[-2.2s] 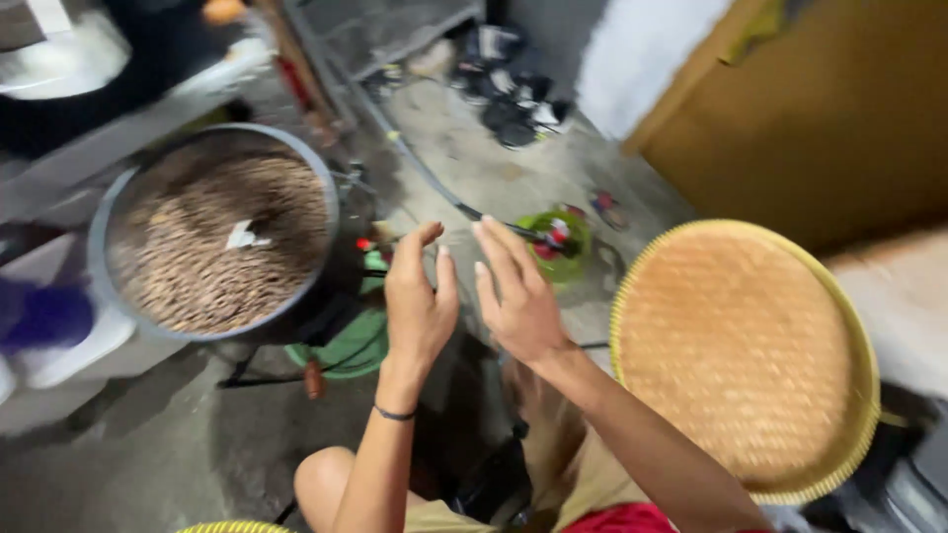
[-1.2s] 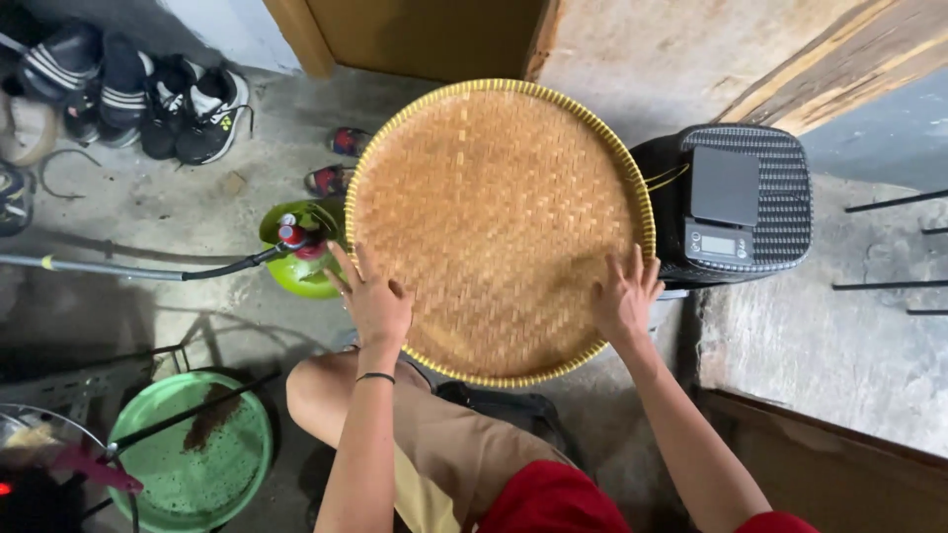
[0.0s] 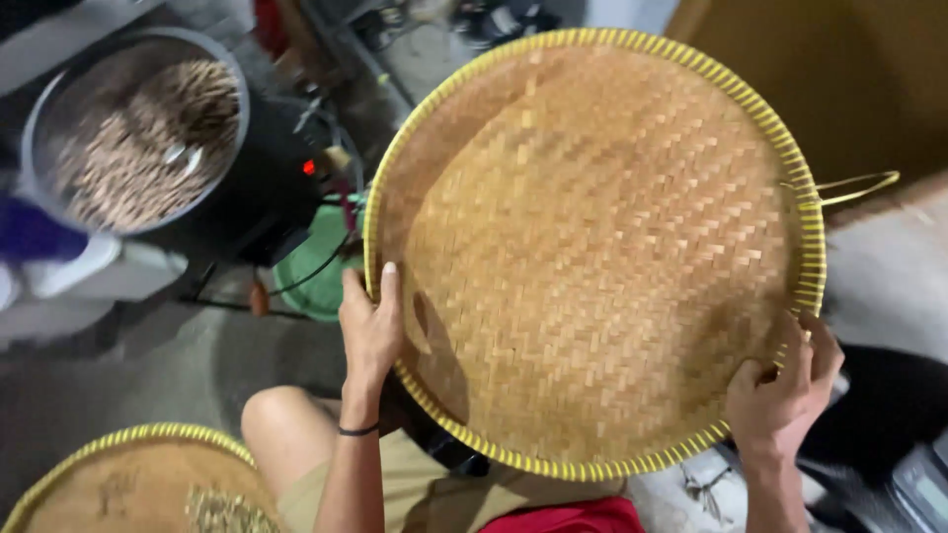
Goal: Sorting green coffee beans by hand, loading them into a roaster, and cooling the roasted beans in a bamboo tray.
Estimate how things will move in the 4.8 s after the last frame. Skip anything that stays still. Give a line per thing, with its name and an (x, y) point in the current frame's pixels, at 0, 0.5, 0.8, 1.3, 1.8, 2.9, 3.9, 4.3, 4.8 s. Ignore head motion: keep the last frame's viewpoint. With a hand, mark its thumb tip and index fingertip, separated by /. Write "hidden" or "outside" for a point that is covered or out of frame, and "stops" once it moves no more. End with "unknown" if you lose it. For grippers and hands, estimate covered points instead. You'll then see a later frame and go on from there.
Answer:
round woven bamboo tray with yellow rim: (592, 255) (451, 298) (456, 309) (462, 314) (432, 320) (423, 323) (409, 374) (405, 376) (391, 369)
left hand: (389, 267)/(381, 283) (257, 364)/(279, 380) (258, 372)/(283, 389) (274, 368)/(291, 383) (263, 409)/(219, 394) (422, 416)/(399, 374) (441, 438)/(399, 396) (441, 437)/(398, 397) (409, 429)/(373, 394)
right hand: (779, 373)/(786, 316) (640, 280)/(659, 226) (609, 232)/(623, 237) (620, 238)/(631, 242) (602, 242)/(612, 238) (585, 250)/(588, 231) (554, 272)/(556, 273) (535, 283)/(544, 242) (417, 419)/(392, 379)

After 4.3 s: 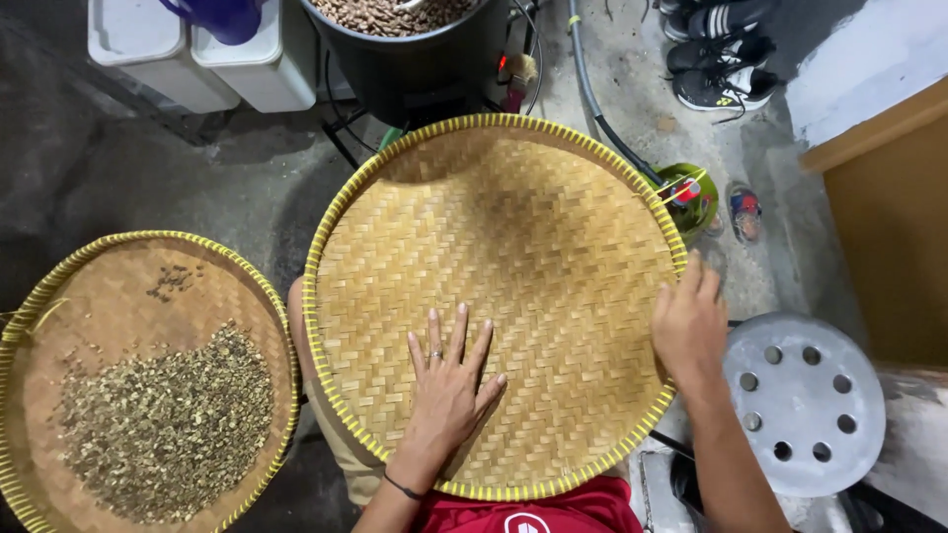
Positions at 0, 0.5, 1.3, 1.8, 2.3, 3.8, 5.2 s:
round woven bamboo tray with yellow rim: (496, 305) (490, 292) (491, 290) (494, 294) (497, 295) (495, 300) (528, 326)
left hand: (508, 375)/(489, 320) (483, 353)/(463, 305) (476, 345)/(456, 301) (476, 347)/(454, 301) (479, 348)/(457, 303) (476, 349)/(452, 305) (369, 287)/(346, 270)
right hand: (665, 284)/(694, 252) (495, 348)/(489, 301) (493, 350)/(484, 305) (494, 352)/(486, 304) (498, 354)/(492, 306) (496, 355)/(490, 308) (697, 273)/(710, 253)

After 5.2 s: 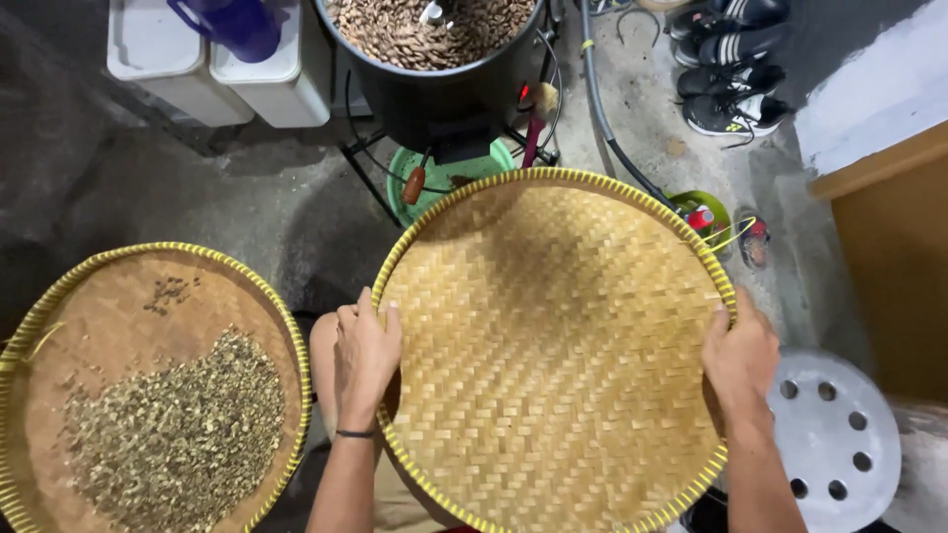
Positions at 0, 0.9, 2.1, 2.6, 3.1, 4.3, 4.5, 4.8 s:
round woven bamboo tray with yellow rim: (552, 355) (560, 332) (550, 328) (555, 344) (530, 343) (485, 284) stops
pink-handled brush: (536, 126) (536, 126) (574, 94) (662, 195) (611, 206) (600, 188) (600, 198) (603, 198)
left hand: (394, 312)/(370, 294) (381, 285)/(380, 286) (452, 263)/(456, 218) (399, 269)/(394, 233) (384, 257)/(375, 264) (361, 207)/(357, 217) (370, 197)/(358, 217) (364, 217)/(357, 224)
right hand: (721, 307)/(733, 287) (640, 134)/(637, 127) (563, 116)/(583, 107) (643, 213)/(657, 212) (615, 219)/(618, 220) (593, 202)/(594, 201) (593, 212)/(595, 208) (594, 211)/(597, 211)

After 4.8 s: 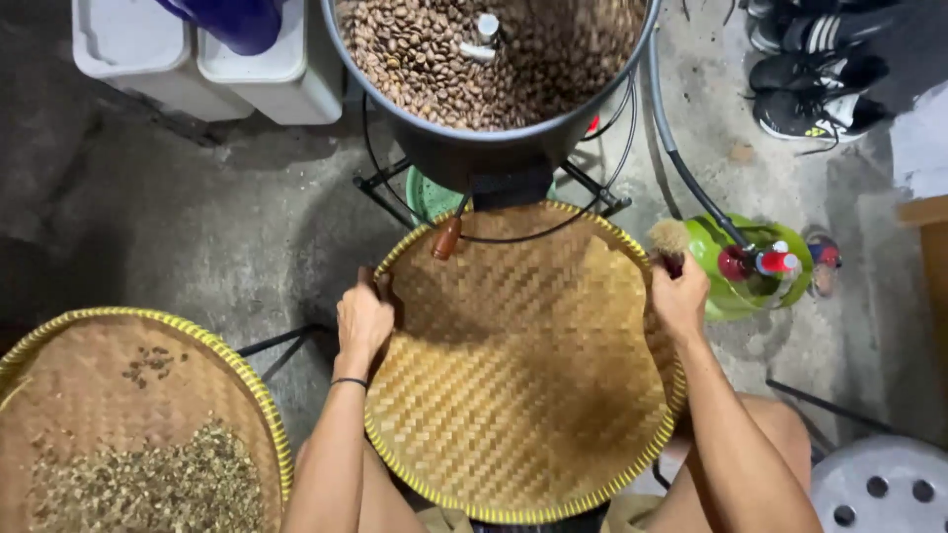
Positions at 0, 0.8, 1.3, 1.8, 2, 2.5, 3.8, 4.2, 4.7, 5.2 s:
pink-handled brush: (671, 250) (679, 249) (670, 246) (556, 247) (545, 253) (555, 241) (549, 280) (489, 324) (564, 286) (509, 359)
batch of roasted coffee beans: (489, 59) (489, 59) (489, 59) (489, 59) (489, 59) (489, 59) (505, 338) (519, 316) (510, 348) (510, 334)
left hand: (382, 273)/(373, 274) (374, 289)/(370, 299) (374, 291)/(373, 292) (442, 233)/(437, 267) (450, 232)/(449, 243) (438, 229)/(443, 261) (461, 306)/(459, 283) (465, 314)/(464, 296) (472, 326)/(471, 302) (469, 351)/(473, 330)
right hand: (656, 260)/(659, 259) (655, 250)/(654, 251) (671, 264)/(670, 243) (570, 277)/(570, 253) (560, 262)/(548, 242) (564, 256)/(568, 240) (550, 296)/(556, 287) (496, 353)/(484, 341) (564, 297)/(562, 280) (536, 388)/(517, 376)

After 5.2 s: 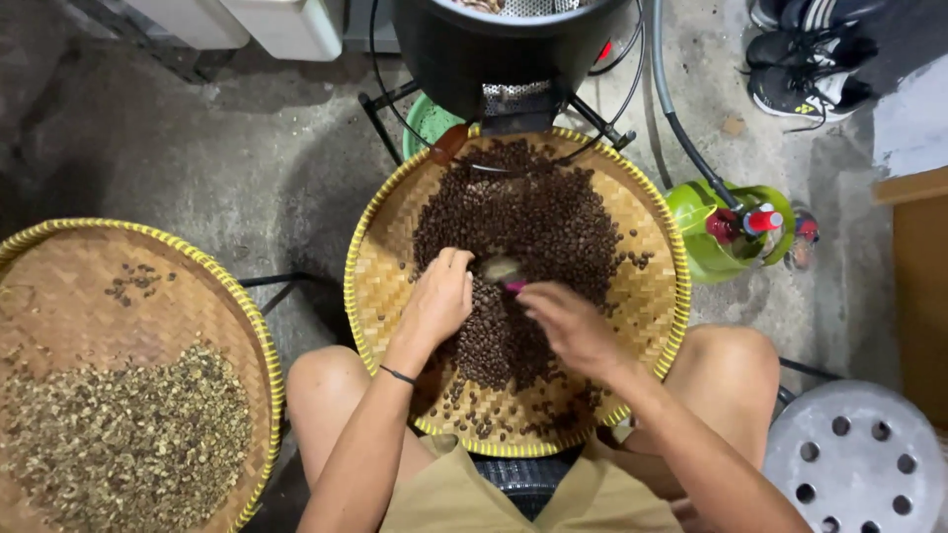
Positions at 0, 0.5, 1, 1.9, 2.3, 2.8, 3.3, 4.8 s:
pink-handled brush: (511, 280) (544, 209) (560, 247) (586, 241) (518, 275) (586, 217) (477, 284) (665, 89)
batch of roasted coffee beans: (514, 255) (510, 279) (514, 279) (511, 288) (509, 272) (511, 291) (521, 288) (511, 289)
left hand: (469, 279)/(474, 260) (453, 262)/(456, 251) (446, 251)/(449, 241) (435, 249)/(446, 239) (446, 261)/(456, 249) (443, 273)/(444, 255) (432, 249)/(436, 237) (482, 130)/(490, 102)
right hand: (534, 313)/(518, 299) (540, 231)/(539, 215) (566, 264)/(558, 252) (587, 254)/(584, 241) (528, 319)/(514, 306) (583, 228)/(584, 216) (493, 312)/(477, 305) (687, 77)/(695, 67)

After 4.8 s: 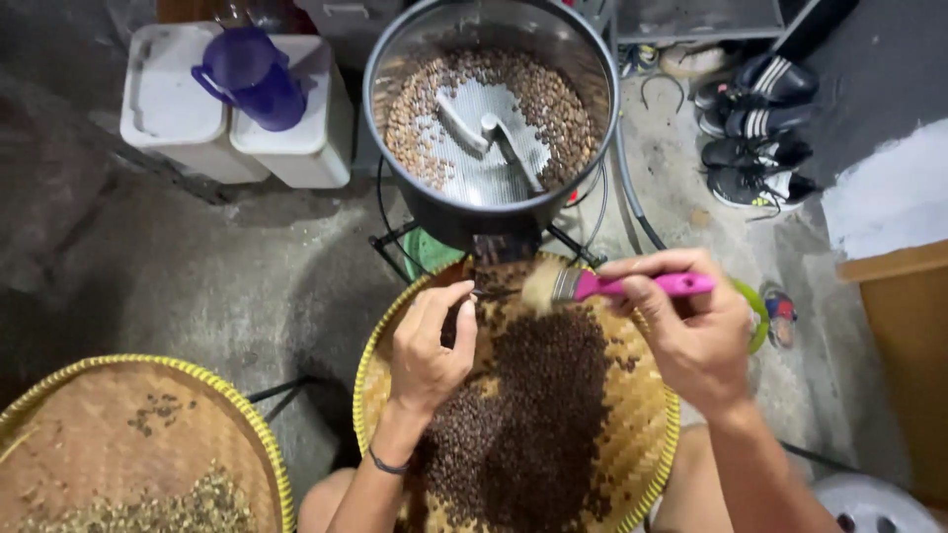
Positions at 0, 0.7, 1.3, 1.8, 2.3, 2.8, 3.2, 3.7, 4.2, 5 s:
pink-handled brush: (610, 284) (552, 124) (527, 51) (430, 98) (529, 145) (537, 126) (563, 112) (454, 50) (459, 163) (560, 114)
left hand: (472, 303)/(477, 284) (494, 158)/(506, 142) (461, 139)/(466, 135) (391, 116)/(403, 120) (410, 164)/(428, 162) (434, 163)/(444, 161) (418, 166)/(432, 168) (397, 136)/(410, 129) (400, 151)/(417, 155) (424, 156)/(443, 158)
right hand: (625, 278)/(631, 268) (534, 116)/(544, 123) (513, 58)/(510, 46) (423, 121)/(405, 114) (547, 156)/(530, 142) (528, 99)/(542, 107) (558, 94)/(567, 98) (456, 49)/(445, 36) (463, 172)/(448, 172) (549, 69)/(564, 87)

